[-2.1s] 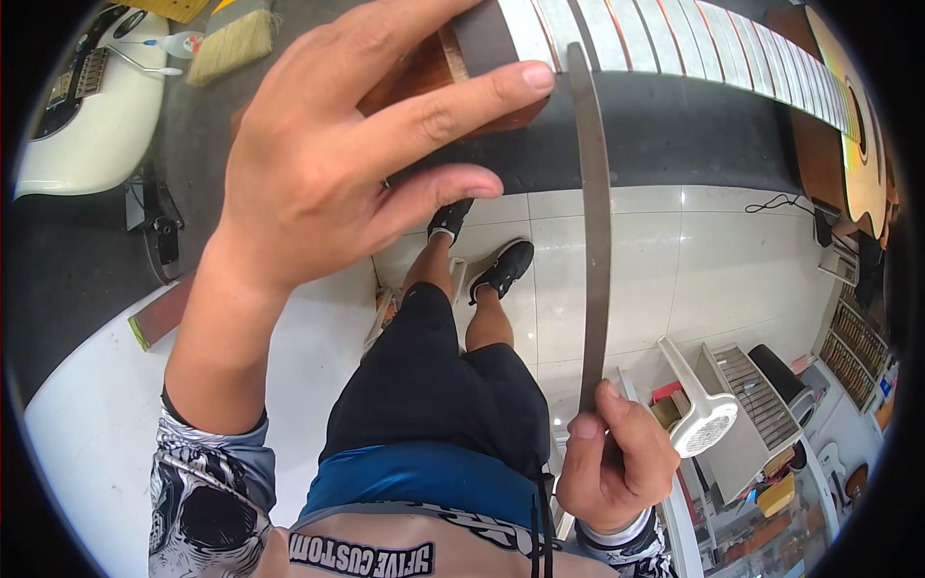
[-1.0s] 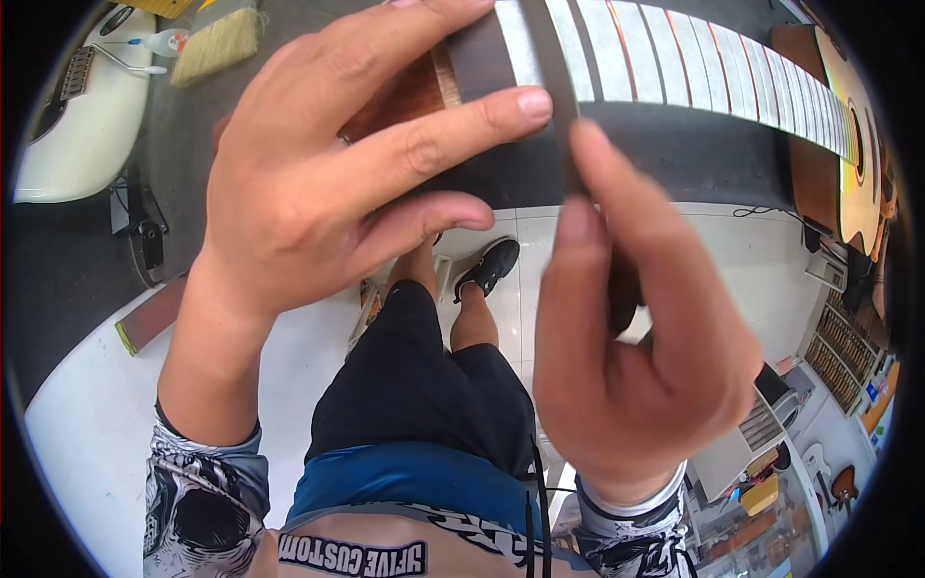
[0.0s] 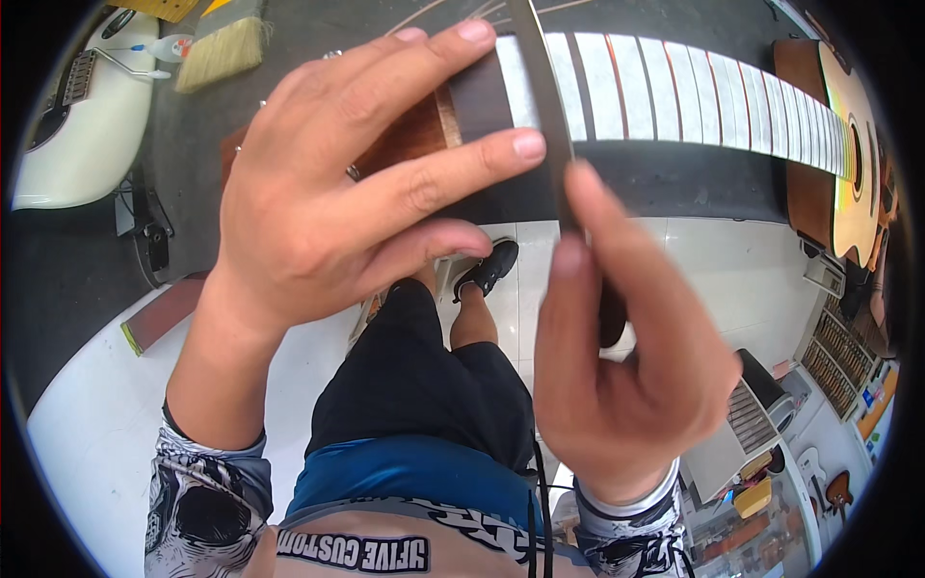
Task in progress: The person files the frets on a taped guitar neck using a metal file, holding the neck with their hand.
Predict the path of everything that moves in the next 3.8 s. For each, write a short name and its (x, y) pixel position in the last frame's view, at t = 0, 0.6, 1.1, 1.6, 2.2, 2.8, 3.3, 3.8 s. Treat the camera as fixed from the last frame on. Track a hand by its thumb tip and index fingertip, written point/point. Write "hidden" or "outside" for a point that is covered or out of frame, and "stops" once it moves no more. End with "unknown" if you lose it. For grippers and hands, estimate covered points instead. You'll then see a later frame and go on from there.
long metal file with wooden handle: (556, 137) (556, 161) (564, 319) (561, 209) (553, 136) (554, 160) (586, 279) (581, 289)
left hand: (469, 246)/(500, 134) (466, 257)/(496, 137) (470, 258)/(508, 142) (465, 256)/(496, 134) (464, 253)/(497, 132) (466, 256)/(501, 137) (467, 255)/(503, 135) (439, 206)/(476, 123)
right hand: (577, 254)/(579, 193) (564, 282)/(565, 208) (559, 444)/(570, 412) (570, 342)/(579, 279) (568, 265)/(573, 191) (562, 303)/(580, 211) (571, 422)/(591, 383) (564, 427)/(582, 397)

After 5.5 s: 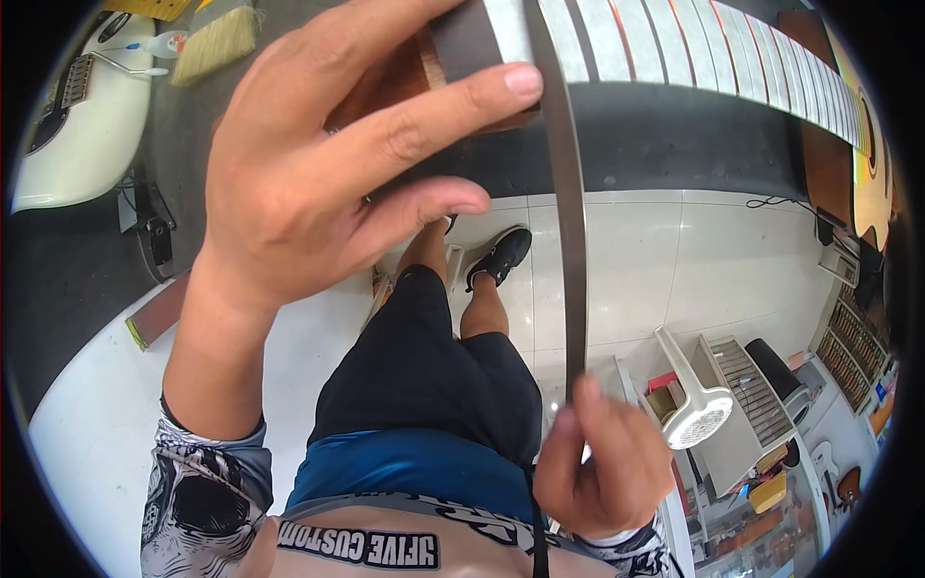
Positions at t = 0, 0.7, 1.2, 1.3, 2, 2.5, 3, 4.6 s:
long metal file with wooden handle: (574, 238) (603, 246) (573, 247) (564, 201) (562, 197) (629, 210) (570, 259) (558, 160)
left hand: (443, 177)/(475, 98) (449, 178)/(481, 91) (448, 173)/(483, 88) (446, 173)/(479, 91) (447, 177)/(480, 91) (448, 174)/(484, 92) (454, 180)/(494, 92) unknown
right hand: (563, 398)/(576, 354) (588, 407)/(607, 368) (568, 404)/(575, 366) (570, 357)/(575, 312) (570, 351)/(579, 299) (604, 373)/(625, 325) (571, 414)/(580, 382) (575, 331)/(577, 259)

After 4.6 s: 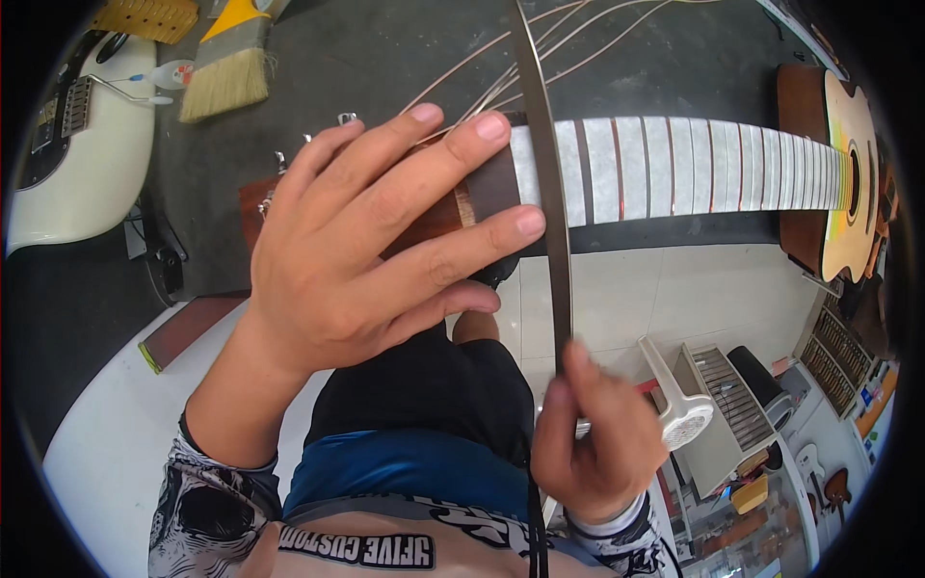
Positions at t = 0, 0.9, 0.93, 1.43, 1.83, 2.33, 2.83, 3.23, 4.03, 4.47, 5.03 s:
long metal file with wooden handle: (558, 246) (563, 309) (564, 297) (577, 298) (548, 308) (530, 277) (523, 211) (524, 333) (527, 288) (516, 290) (517, 227)
right hand: (562, 380)/(567, 338) (559, 440)/(569, 411) (561, 423)/(572, 391) (568, 426)/(578, 398) (556, 447)/(565, 420) (551, 420)/(563, 384) (539, 343)/(548, 278) (545, 455)/(554, 427) (551, 424)/(565, 387) (542, 425)/(553, 389) (547, 340)/(550, 290)

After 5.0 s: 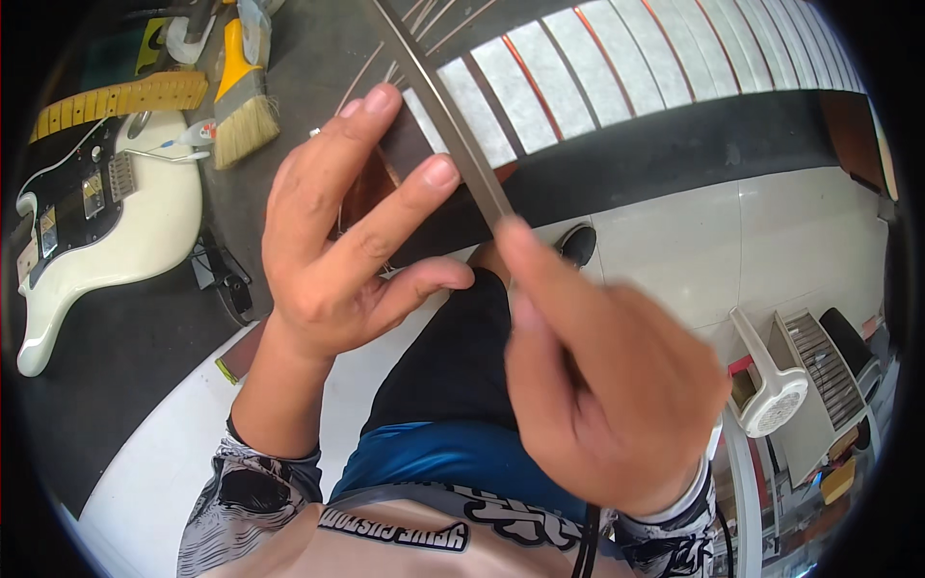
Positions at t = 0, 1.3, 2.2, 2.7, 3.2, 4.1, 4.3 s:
long metal file with wooden handle: (484, 188) (602, 356) (675, 387) (756, 429) (764, 485) (768, 551) (762, 553)
left hand: (478, 278)/(447, 148) (466, 248)/(439, 138) (431, 203)/(384, 96) (333, 121)/(304, 39) (382, 100)/outside (674, 374)/(705, 343) (729, 366)/(753, 337)
right hand: (554, 309)/(526, 248) (613, 419)/(619, 412) (675, 394)/(683, 378) (754, 439)/(766, 420) (739, 513)/(769, 475) (756, 559)/(772, 545) (752, 562)/(765, 548)

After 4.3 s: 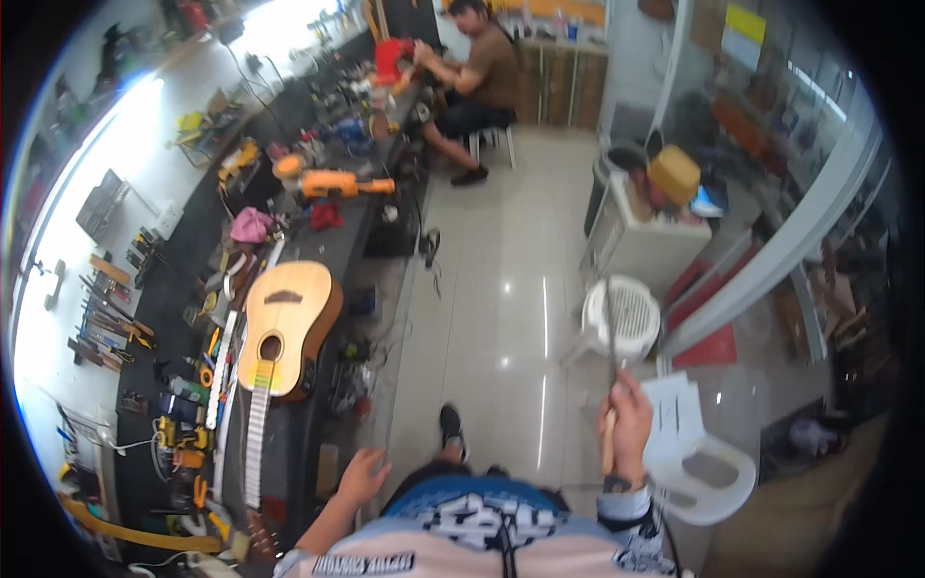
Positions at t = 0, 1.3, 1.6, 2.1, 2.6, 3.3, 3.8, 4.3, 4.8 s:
long metal file with wooden handle: (611, 373) outside (715, 520) (616, 390) (556, 427) (500, 474) (541, 415) (531, 398) (445, 410)
left hand: (390, 466)/(386, 448) (427, 326)/(436, 316) (473, 341)/(481, 330) (439, 446)/(432, 433) (388, 503)/(380, 487) outside/(446, 576) (479, 567)/(480, 563) (460, 546)/(463, 544) (386, 517)/(388, 518)
right hand: (616, 386)/(616, 366) outside (805, 529)/(811, 519) (619, 398)/(618, 388) (555, 439)/(558, 423) (506, 488)/(510, 472) (557, 423)/(556, 411) (546, 406)/(542, 397) (452, 420)/(453, 410)

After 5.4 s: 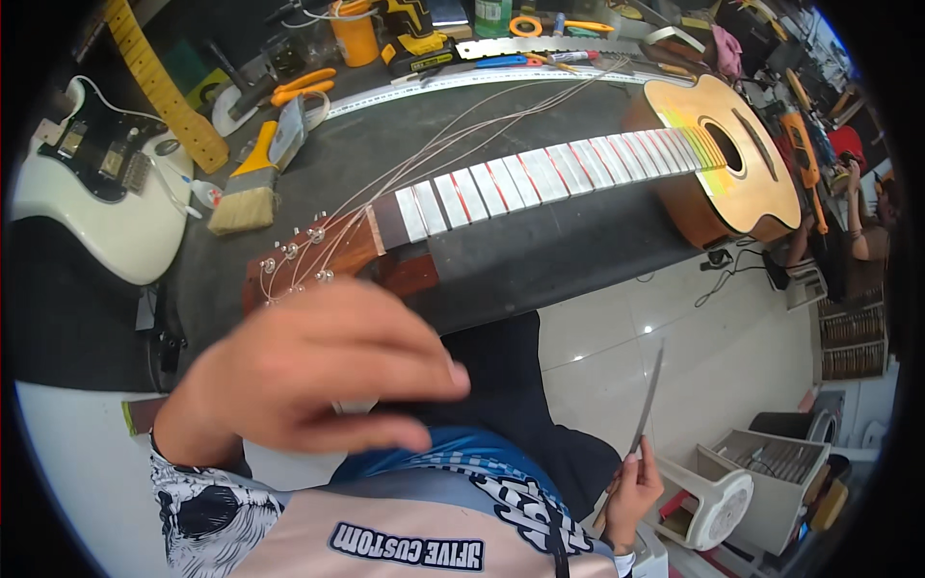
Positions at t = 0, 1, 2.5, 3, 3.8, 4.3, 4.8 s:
long metal file with wooden handle: (642, 426) (610, 361) (552, 350) (536, 289) (546, 307) (555, 320) (516, 257)
left hand: (424, 435)/(448, 369) (383, 347)/(430, 229) (392, 345)/(446, 237) (384, 346)/(446, 241) (395, 339)/(455, 232) (398, 334)/(460, 232) (392, 319)/(441, 224)
right hand: (633, 450)/(643, 432) (607, 466)/(607, 425) (573, 479)/(552, 426) (564, 425)/(536, 361) (574, 438)/(544, 375) (583, 460)/(554, 401) (559, 385)/(523, 315)

